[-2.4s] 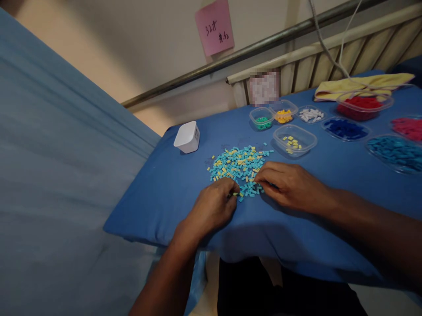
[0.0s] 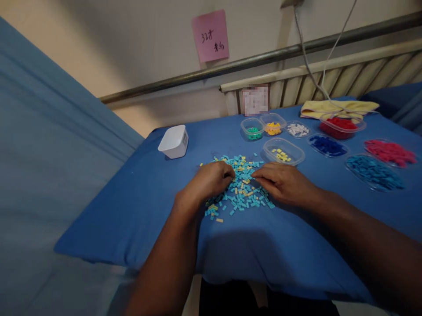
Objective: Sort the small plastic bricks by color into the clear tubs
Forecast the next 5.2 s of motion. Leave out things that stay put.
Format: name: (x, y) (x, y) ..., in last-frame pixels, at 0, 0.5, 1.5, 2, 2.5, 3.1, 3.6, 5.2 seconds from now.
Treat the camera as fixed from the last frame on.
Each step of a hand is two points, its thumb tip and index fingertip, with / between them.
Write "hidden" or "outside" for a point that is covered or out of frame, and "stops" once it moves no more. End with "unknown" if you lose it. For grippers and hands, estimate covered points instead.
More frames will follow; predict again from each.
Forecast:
left hand: (230, 179)/(236, 181) (234, 179)/(237, 183) (251, 174)/(247, 171) (208, 202)/(214, 201) (208, 208)/(211, 209) (212, 207)/(215, 210) (211, 207)/(210, 199) (213, 211)/(217, 215)
right hand: (257, 181)/(251, 181) (249, 181)/(243, 182) (252, 176)/(249, 174) (293, 153)/(288, 148) (272, 176)/(266, 176) (268, 182)/(264, 182) (268, 185)/(263, 186) (267, 188)/(263, 188)

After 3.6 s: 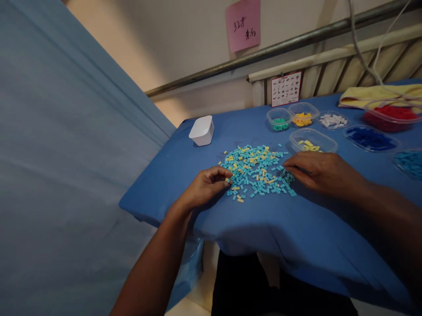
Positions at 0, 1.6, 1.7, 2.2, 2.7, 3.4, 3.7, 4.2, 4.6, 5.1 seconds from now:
pile of blue and yellow bricks: (255, 169) (255, 169) (255, 169) (255, 169) (255, 169) (254, 159) (255, 160) (258, 170) stops
small yellow brick: (228, 180) hidden hidden (246, 169) hidden hidden hidden hidden hidden hidden
left hand: (233, 184)/(231, 178) (233, 189)/(237, 193) (234, 189)/(236, 195) (249, 171)/(249, 173) (305, 138)/(309, 137) (253, 182)/(254, 168) (256, 183)/(261, 173) (247, 157)/(252, 157) (250, 159)/(253, 160) (248, 153)/(251, 153)
right hand: (289, 171)/(284, 171) (288, 173)/(283, 174) (287, 173)/(282, 174) (282, 177)/(279, 180) (271, 188)/(268, 190) (259, 179)/(254, 166) (271, 182)/(269, 181) (275, 176)/(272, 179) stops

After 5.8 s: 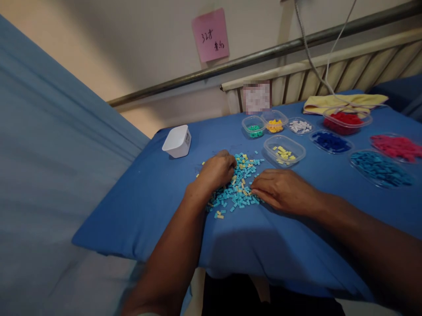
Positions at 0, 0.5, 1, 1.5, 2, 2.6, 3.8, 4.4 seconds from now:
left hand: (230, 167)/(234, 169) (233, 163)/(237, 164) (263, 144)/(268, 144) (237, 167)/(242, 166) (236, 171)/(241, 172) (241, 166)/(244, 167) (244, 158)/(243, 156) (271, 137)/(275, 134)
right hand: (253, 192)/(255, 195) (252, 195)/(254, 198) (248, 203)/(249, 205) (249, 192)/(246, 182) (248, 188)/(250, 185) (248, 191)/(251, 191) (246, 194)/(251, 194) (247, 198)/(251, 199)

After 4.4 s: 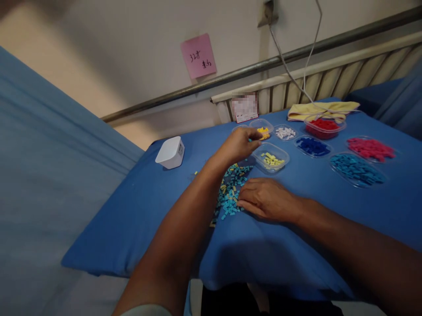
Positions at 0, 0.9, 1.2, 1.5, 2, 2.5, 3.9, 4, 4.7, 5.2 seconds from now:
pile of blue and yellow bricks: (229, 191) (229, 191) (229, 191) (229, 191) (229, 191) (229, 191) (229, 191) (229, 191) (198, 200) (197, 204)
small yellow brick: hidden (237, 160) (253, 147) hidden hidden hidden hidden hidden hidden hidden
left hand: (258, 146)/(262, 142) (238, 165)/(239, 160) (256, 151)/(258, 150) (239, 158)/(243, 157) (233, 169)/(235, 170) (238, 163)/(237, 163) (244, 133)/(244, 133) (222, 135)/(222, 139) (183, 161)/(191, 170) (188, 161)/(195, 170)
right hand: (237, 206)/(242, 206) (237, 207)/(241, 208) (236, 208)/(240, 208) (237, 207)/(241, 208) (238, 208)/(243, 209) (237, 210)/(240, 210) (239, 208)/(242, 210) (239, 208)/(243, 211) (210, 211)/(204, 195) (229, 209)/(225, 204)

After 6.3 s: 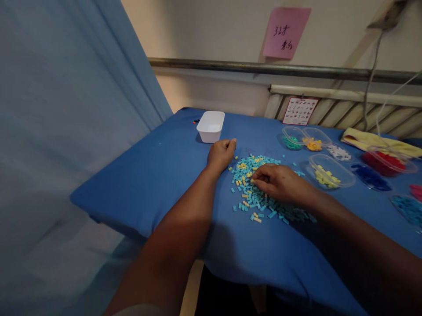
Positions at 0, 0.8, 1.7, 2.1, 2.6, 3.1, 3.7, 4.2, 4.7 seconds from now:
right hand: (255, 182)/(254, 184) (282, 178)/(276, 178) (256, 182)/(250, 179) (247, 179)/(244, 183) (328, 166)/(326, 164) (254, 175)/(250, 177) (250, 178)/(246, 179) (251, 174)/(249, 177) (249, 172)/(249, 177)

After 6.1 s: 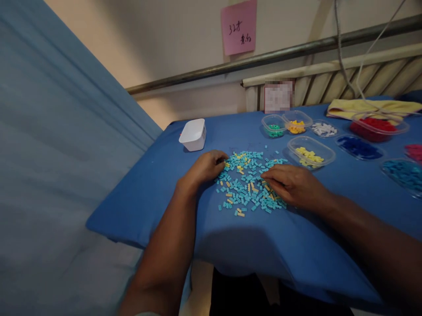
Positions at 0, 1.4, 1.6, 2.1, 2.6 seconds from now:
left hand: (222, 164)/(228, 163) (272, 169)/(267, 171) (270, 172)/(265, 174) (267, 174)/(267, 160) (222, 160)/(227, 155)
right hand: (268, 181)/(260, 179) (264, 177)/(259, 175) (264, 178)/(260, 174) (263, 178)/(256, 176) (310, 143)/(302, 139)

